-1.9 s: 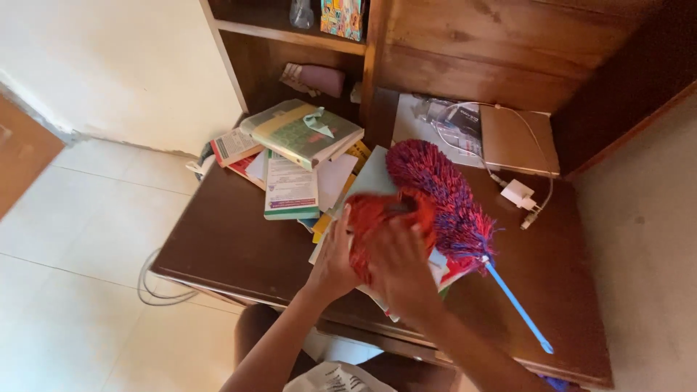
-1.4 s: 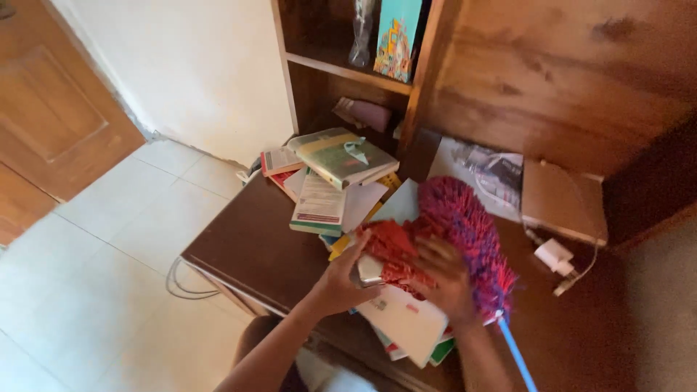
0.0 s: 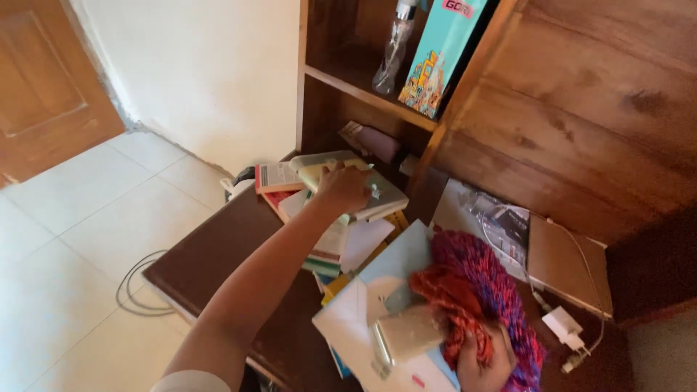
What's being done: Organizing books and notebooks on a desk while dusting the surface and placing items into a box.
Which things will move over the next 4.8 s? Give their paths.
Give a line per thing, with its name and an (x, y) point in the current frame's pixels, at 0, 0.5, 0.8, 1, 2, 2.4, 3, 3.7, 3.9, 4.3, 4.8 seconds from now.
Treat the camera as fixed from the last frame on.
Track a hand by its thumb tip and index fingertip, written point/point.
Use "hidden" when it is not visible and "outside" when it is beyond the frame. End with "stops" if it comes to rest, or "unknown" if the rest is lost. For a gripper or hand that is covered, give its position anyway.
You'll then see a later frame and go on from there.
red patterned cloth: (455, 307) (442, 209) (441, 295) (441, 310) (392, 306) (399, 305) (428, 298) (415, 330) (456, 322) (460, 313) (451, 320)
silver rectangular tin case: (409, 334) (409, 334) (409, 334) (409, 334) (370, 338) (370, 325) (386, 310) (401, 265) (422, 263) (429, 272) (439, 284)
small mint-green ribbon: (371, 188) (403, 155) (396, 162) (396, 162) (396, 162) (396, 162) (396, 162) hidden hidden hidden hidden
left hand: (371, 190)/(373, 172) (398, 155)/(402, 140) (391, 208)/(388, 204) (386, 322)/(410, 279) (372, 362)/(362, 319) (377, 368)/(369, 316) (407, 350)/(390, 301) (404, 319)/(409, 293) (405, 314)/(410, 298) (448, 350)/(456, 339) (432, 338)/(423, 342)
right hand: (474, 330)/(477, 323) (365, 192)/(376, 196) unknown

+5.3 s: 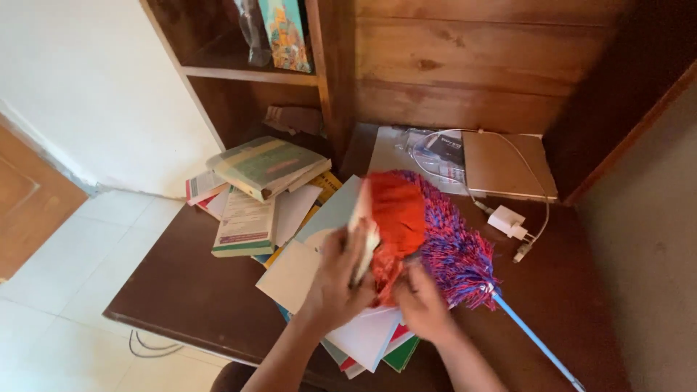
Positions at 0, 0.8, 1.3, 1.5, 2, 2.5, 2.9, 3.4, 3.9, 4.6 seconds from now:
red patterned cloth: (392, 226) (402, 273) (374, 248) (355, 264) (355, 252) (374, 235) (355, 250) (364, 262) (371, 265) (372, 252)
silver rectangular tin case: (364, 237) (393, 239) (328, 283) (328, 284) (328, 288) (339, 273) (325, 293) (338, 318) (332, 305) (341, 292)
left hand: (370, 271)/(360, 220) (377, 283)/(385, 238) (347, 300)/(308, 239) (338, 298)/(309, 242) (355, 299)/(307, 243) (349, 297)/(303, 241) (348, 303)/(329, 267) (344, 330)/(353, 309) (364, 321)/(342, 278) (359, 303)/(343, 270)
right hand: (392, 281)/(379, 261) (409, 268)/(401, 262) (355, 300)/(360, 285) (328, 331)/(332, 323) (371, 285)/(376, 291) (378, 267)/(386, 248) (349, 306)/(349, 293) (364, 293)/(366, 270) (367, 297)/(372, 288) (373, 277)/(367, 250)

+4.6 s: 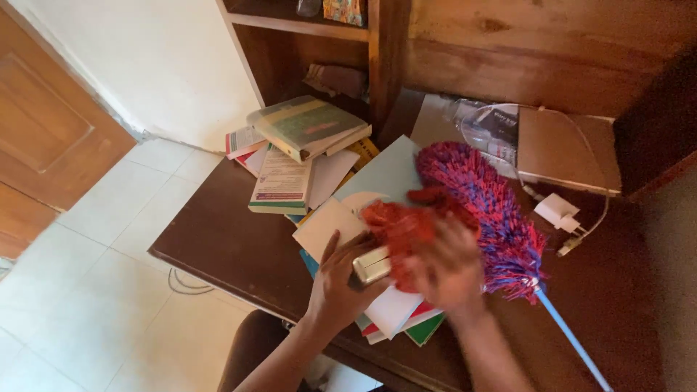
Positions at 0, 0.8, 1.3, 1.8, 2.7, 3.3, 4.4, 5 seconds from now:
red patterned cloth: (412, 231) (410, 240) (406, 231) (404, 223) (409, 225) (377, 248) (438, 221) (419, 223)
silver rectangular tin case: (374, 266) (374, 282) (370, 272) (362, 274) (368, 268) hidden (389, 249) (382, 270)
left hand: (390, 280)/(378, 244) (373, 280)/(377, 259) (384, 299)/(351, 248) (384, 291)/(330, 240) (373, 286)/(363, 249) (389, 280)/(377, 261) (395, 286)/(375, 226) (391, 292)/(372, 251)
right hand: (408, 256)/(406, 228) (420, 251)/(420, 243) (404, 257)/(400, 237) (380, 277)/(390, 251) (418, 254)/(418, 230) (380, 326)/(371, 290) (448, 238)/(453, 217) (428, 238)/(430, 213)

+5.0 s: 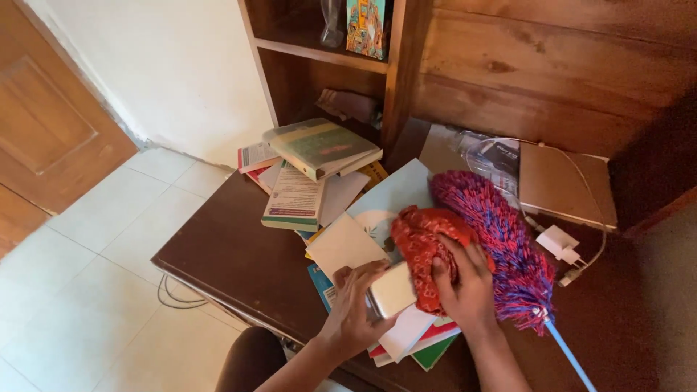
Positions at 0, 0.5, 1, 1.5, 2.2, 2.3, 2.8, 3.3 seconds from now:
red patterned cloth: (430, 245) (413, 246) (442, 263) (382, 264) (388, 249) (403, 247) (423, 261) (432, 268)
silver rectangular tin case: (393, 290) (393, 294) (391, 298) (340, 311) (364, 286) (383, 278) (382, 296) (366, 283)
left hand: (400, 313)/(384, 271) (392, 317)/(386, 287) (383, 323)/(376, 280) (356, 302)/(328, 245) (374, 311)/(335, 242) (372, 299)/(353, 252) (384, 323)/(370, 269) (383, 301)/(361, 260)
right hand: (439, 260)/(441, 235) (423, 262)/(424, 271) (443, 285)/(459, 271) (350, 309)/(366, 306) (391, 280)/(398, 266) (412, 273)/(415, 266) (433, 288)/(444, 271) (381, 308)/(402, 276)

